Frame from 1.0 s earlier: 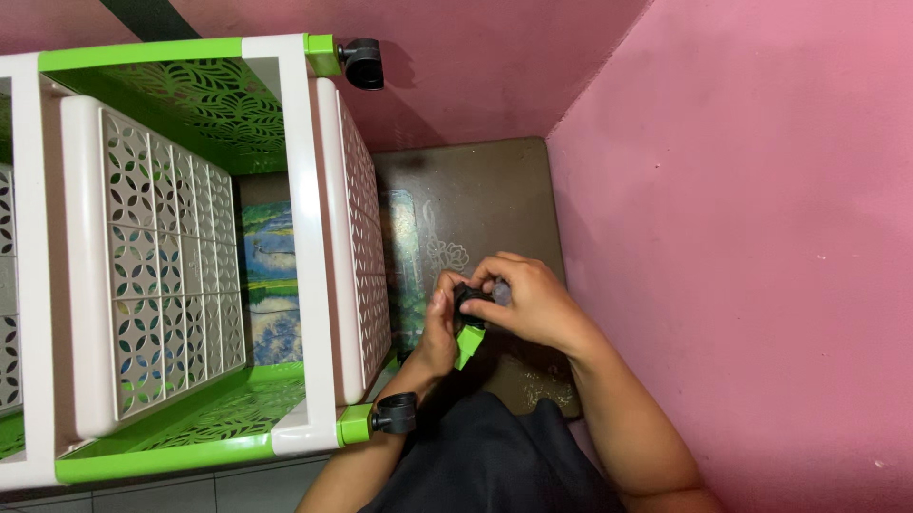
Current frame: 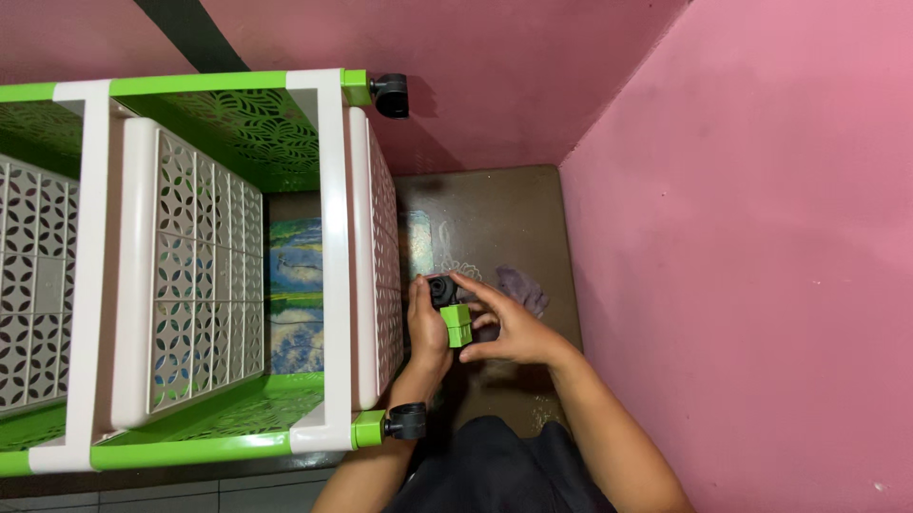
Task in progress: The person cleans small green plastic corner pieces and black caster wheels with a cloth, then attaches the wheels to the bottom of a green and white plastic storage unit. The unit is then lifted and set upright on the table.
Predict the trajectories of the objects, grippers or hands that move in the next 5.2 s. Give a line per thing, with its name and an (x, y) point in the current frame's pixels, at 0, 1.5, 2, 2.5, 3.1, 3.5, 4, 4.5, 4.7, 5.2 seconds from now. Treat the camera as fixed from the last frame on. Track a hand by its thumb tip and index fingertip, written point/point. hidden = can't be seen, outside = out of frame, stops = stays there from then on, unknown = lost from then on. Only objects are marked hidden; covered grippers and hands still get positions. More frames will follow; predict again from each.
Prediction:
green and white plastic storage unit: (157, 278) (166, 267) (172, 239) (187, 234) (183, 236) (191, 230) (184, 227) (183, 234) (149, 227) (232, 213)
black caster wheel with green corner piece: (449, 309) (438, 200) (416, 165) (419, 171) (430, 194) (434, 190) (425, 205) (421, 203) (388, 151) hidden
left hand: (421, 282)/(442, 277) (319, 245)/(290, 211) (321, 257)/(291, 208) (343, 264)/(311, 211) (340, 290)/(306, 234) (347, 289)/(318, 235) (351, 286)/(318, 228) (365, 258)/(330, 209) (364, 235)/(314, 191) (169, 280)/(35, 252)
right hand: (464, 353)/(455, 278) (428, 201)/(433, 194) (415, 173)/(415, 157) (416, 179)/(417, 167) (422, 172)/(414, 184) (424, 170)/(419, 182) (411, 165)/(414, 183) (412, 166)/(423, 160) (422, 194)/(428, 187) (384, 332)/(392, 279)

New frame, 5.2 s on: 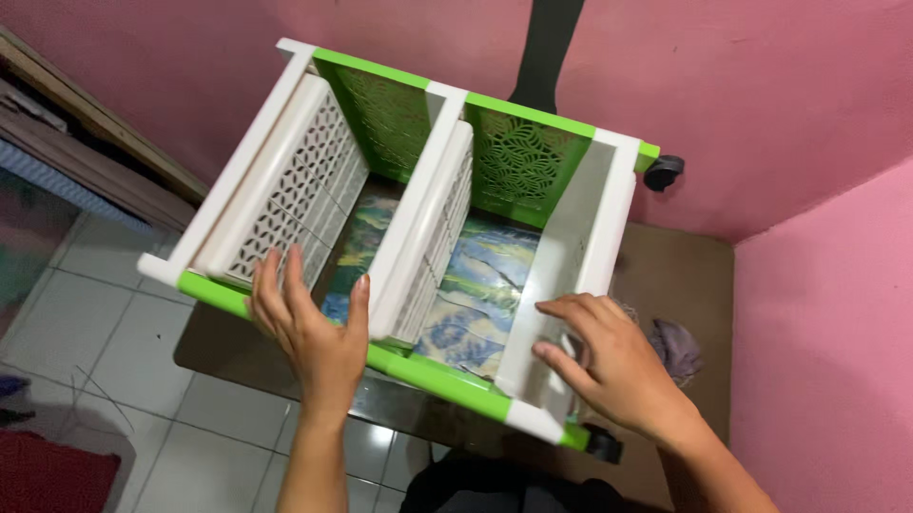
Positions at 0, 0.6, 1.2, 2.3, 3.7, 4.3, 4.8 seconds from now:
green and white plastic storage unit: (421, 242) (391, 334) (365, 318) (435, 257) (505, 230) (548, 221) (554, 221)
left hand: (363, 287)/(292, 252) (388, 409)/(381, 405) (360, 447)/(336, 420) (330, 341)/(310, 294) (375, 303)/(356, 261) (409, 308)/(383, 254) (419, 312)/(357, 252)
right hand: (538, 351)/(543, 310) (455, 242)/(466, 198) (492, 205)/(491, 195) (546, 358)/(570, 364) (586, 356)/(617, 347) (588, 346)/(652, 346) (582, 343)/(665, 350)

